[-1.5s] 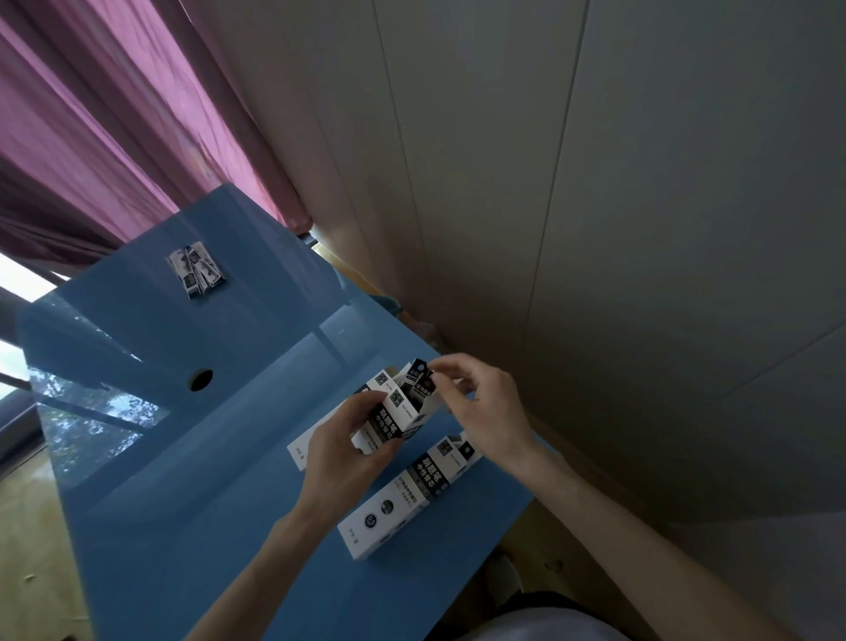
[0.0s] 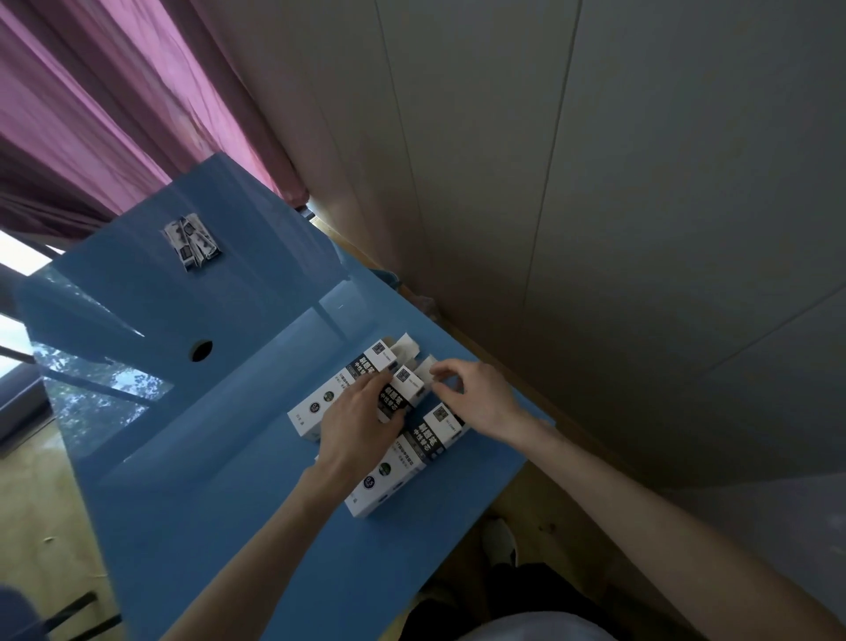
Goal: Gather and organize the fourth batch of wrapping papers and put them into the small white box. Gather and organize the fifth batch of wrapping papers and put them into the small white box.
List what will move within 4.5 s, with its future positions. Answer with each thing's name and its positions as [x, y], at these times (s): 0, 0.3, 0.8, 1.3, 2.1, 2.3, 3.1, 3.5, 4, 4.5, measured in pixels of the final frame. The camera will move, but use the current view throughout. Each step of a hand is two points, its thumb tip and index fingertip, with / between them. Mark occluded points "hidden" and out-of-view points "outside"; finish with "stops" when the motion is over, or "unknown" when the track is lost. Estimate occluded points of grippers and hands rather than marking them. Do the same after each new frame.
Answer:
left hand: [404, 406]/[390, 367] [355, 427]/[347, 399] [166, 538]/[157, 497] outside outside [15, 342]/[29, 303] [97, 278]/[120, 260] [144, 248]/[167, 222] [158, 245]/[180, 235] [155, 247]/[170, 239]
right hand: [433, 380]/[432, 364] [396, 388]/[403, 359] [250, 502]/[289, 442] [68, 496]/[101, 434] [102, 341]/[99, 293] [128, 334]/[128, 285] [156, 277]/[185, 247] [182, 260]/[200, 243] [182, 265]/[192, 251] [174, 267]/[186, 262]

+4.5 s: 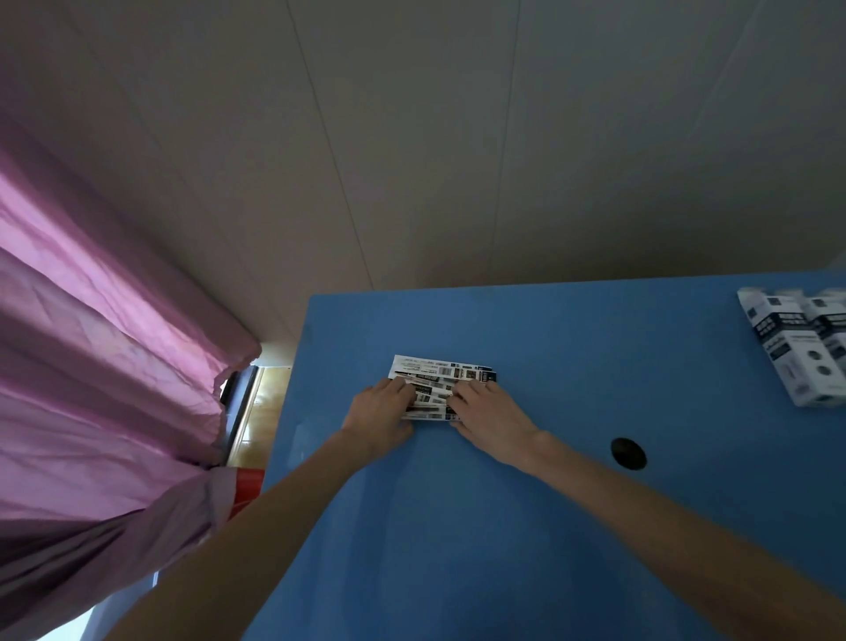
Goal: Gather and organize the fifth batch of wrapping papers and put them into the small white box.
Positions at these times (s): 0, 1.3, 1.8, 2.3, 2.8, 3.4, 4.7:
bundle of long black-and-white wrapping papers: [434, 399] [428, 457] [452, 537] outside outside outside outside
left hand: [406, 422]/[406, 403] [413, 476]/[415, 445] [434, 557]/[422, 533] outside/[461, 581] outside outside outside
right hand: [454, 424]/[458, 408] [447, 458]/[450, 434] [472, 547]/[477, 522] outside outside outside outside

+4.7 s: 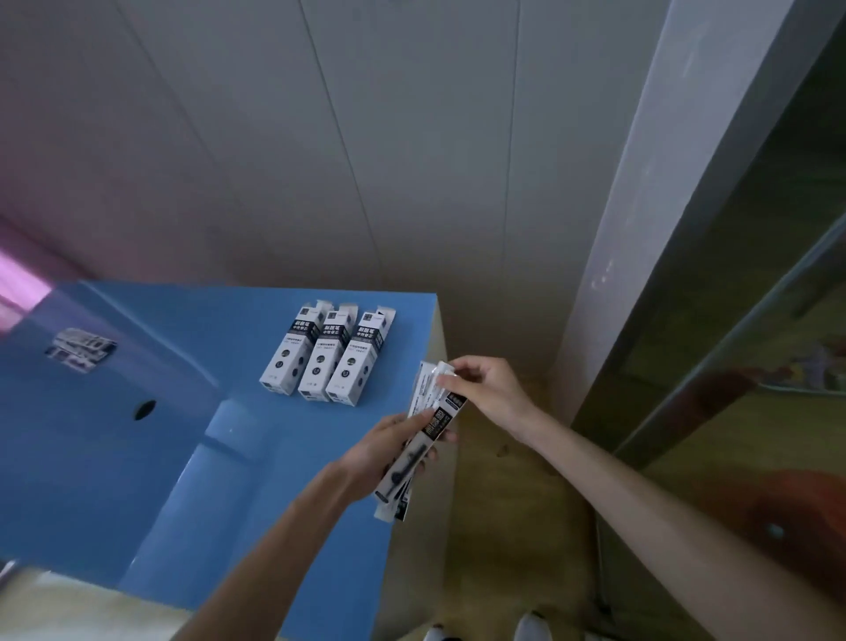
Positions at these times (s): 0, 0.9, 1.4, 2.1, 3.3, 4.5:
small white box with black band: [293, 349] [293, 349] [293, 349] hidden [300, 332] [289, 322]
bundle of long black-and-white wrapping papers: [418, 440] [352, 350] [312, 332] [309, 305] [292, 318] [255, 327]
few black-and-white wrapping paper strips: hidden [387, 301] [348, 295] [326, 282] [340, 246] [300, 235]
left hand: [435, 410]/[447, 422] [370, 328]/[369, 343] [326, 311]/[330, 317] [316, 283]/[317, 285] [320, 318]/[305, 321] [289, 326]/[276, 300]
right hand: [438, 379]/[440, 376] [394, 284]/[400, 296] [363, 297]/[352, 278] [331, 274]/[329, 280] [337, 247]/[339, 250] [296, 242]/[288, 240]

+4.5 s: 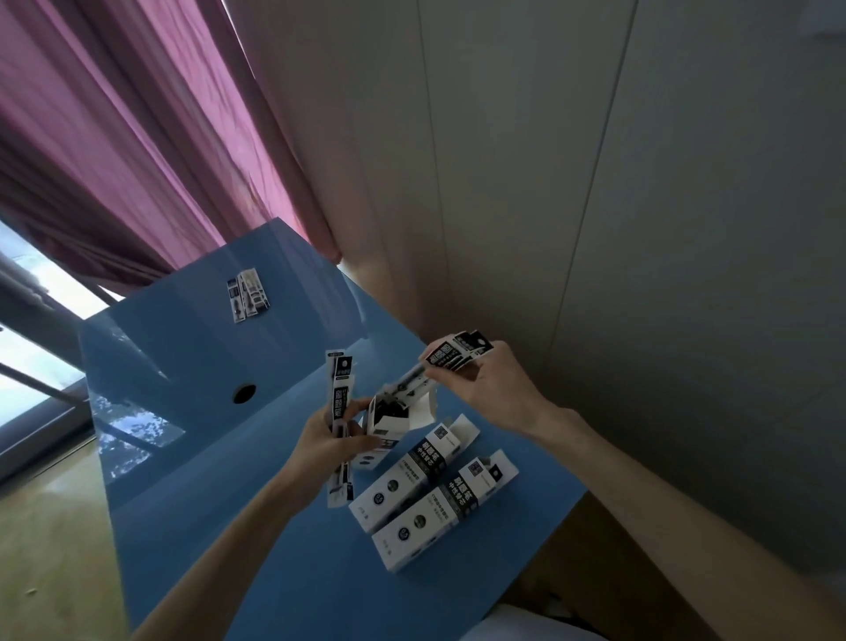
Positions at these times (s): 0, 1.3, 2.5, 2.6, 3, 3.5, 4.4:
bundle of long black-and-white wrapping papers: [340, 427] [355, 421] [364, 419] [366, 419] [375, 420] [379, 418] [371, 399]
few black-and-white wrapping paper strips: [440, 362] [414, 391] [411, 405] [413, 405] [424, 409] [422, 415] hidden
left hand: [376, 444]/[381, 402] [394, 441]/[396, 405] [400, 446]/[404, 407] [403, 446]/[407, 408] [407, 452]/[414, 413] [411, 453]/[415, 418] [410, 412]/[400, 404]
right hand: [429, 370]/[420, 363] [384, 396]/[389, 388] [417, 404]/[411, 391] [413, 397]/[419, 392] [430, 412]/[424, 403] [427, 416]/[422, 411] [414, 398]/[412, 387]

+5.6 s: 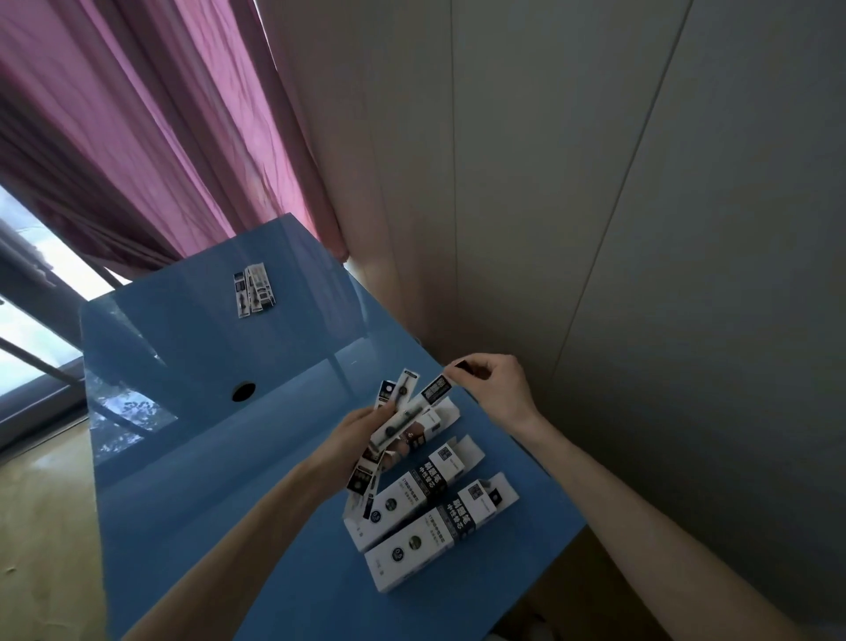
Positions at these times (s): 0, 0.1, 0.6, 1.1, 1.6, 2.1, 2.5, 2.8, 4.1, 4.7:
bundle of long black-and-white wrapping papers: [379, 440] [379, 438] [398, 436] [400, 436] [410, 427] [412, 430] [408, 431] [406, 427] [405, 419] [412, 425]
left hand: [398, 405]/[413, 426] [393, 401]/[409, 416] [394, 403]/[418, 404] [404, 412]/[419, 408] [411, 409]/[423, 397] [385, 397]/[412, 392] [377, 405]/[401, 398] [382, 415]/[408, 402] [376, 409]/[400, 394] [379, 408]/[399, 389]
right hand: [449, 370]/[446, 371] [462, 360]/[459, 363] [424, 417]/[422, 407] [422, 481]/[420, 457] [411, 458]/[425, 453] [438, 447]/[436, 449] [460, 444]/[455, 439] [471, 423]/[463, 419] [432, 405]/[426, 401] [448, 433]/[444, 435]

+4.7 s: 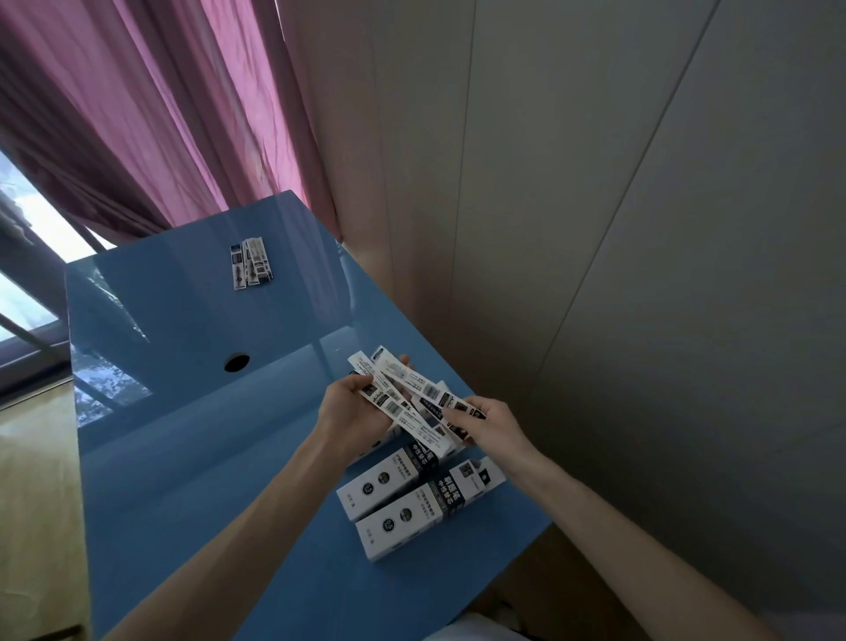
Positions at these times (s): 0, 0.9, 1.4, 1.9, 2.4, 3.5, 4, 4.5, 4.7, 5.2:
small white box with black band: [393, 473] [393, 473] [393, 473] [393, 473] [393, 473] [393, 473] [393, 473] [410, 462] [412, 462] [412, 446]
bundle of long black-and-white wrapping papers: [411, 402] [405, 401] [409, 422] [409, 430] [412, 449] [430, 407] [462, 403] [525, 410] [526, 407] [523, 376]
left hand: [379, 383]/[399, 367] [362, 380]/[389, 365] [390, 354]/[418, 364] [422, 390]/[438, 418] [444, 418]/[436, 446] [438, 419]/[436, 429] [431, 391]/[444, 413] [440, 464]/[427, 424] [439, 461]/[431, 437] [423, 469]/[425, 429]
right hand: [445, 411]/[441, 413] [450, 419]/[446, 432] [459, 420]/[461, 427] [461, 397]/[477, 409] [447, 398]/[445, 398] [447, 382]/[445, 392] [483, 384]/[480, 401] [542, 393]/[531, 402] [547, 390]/[536, 394] [552, 350]/[540, 356]

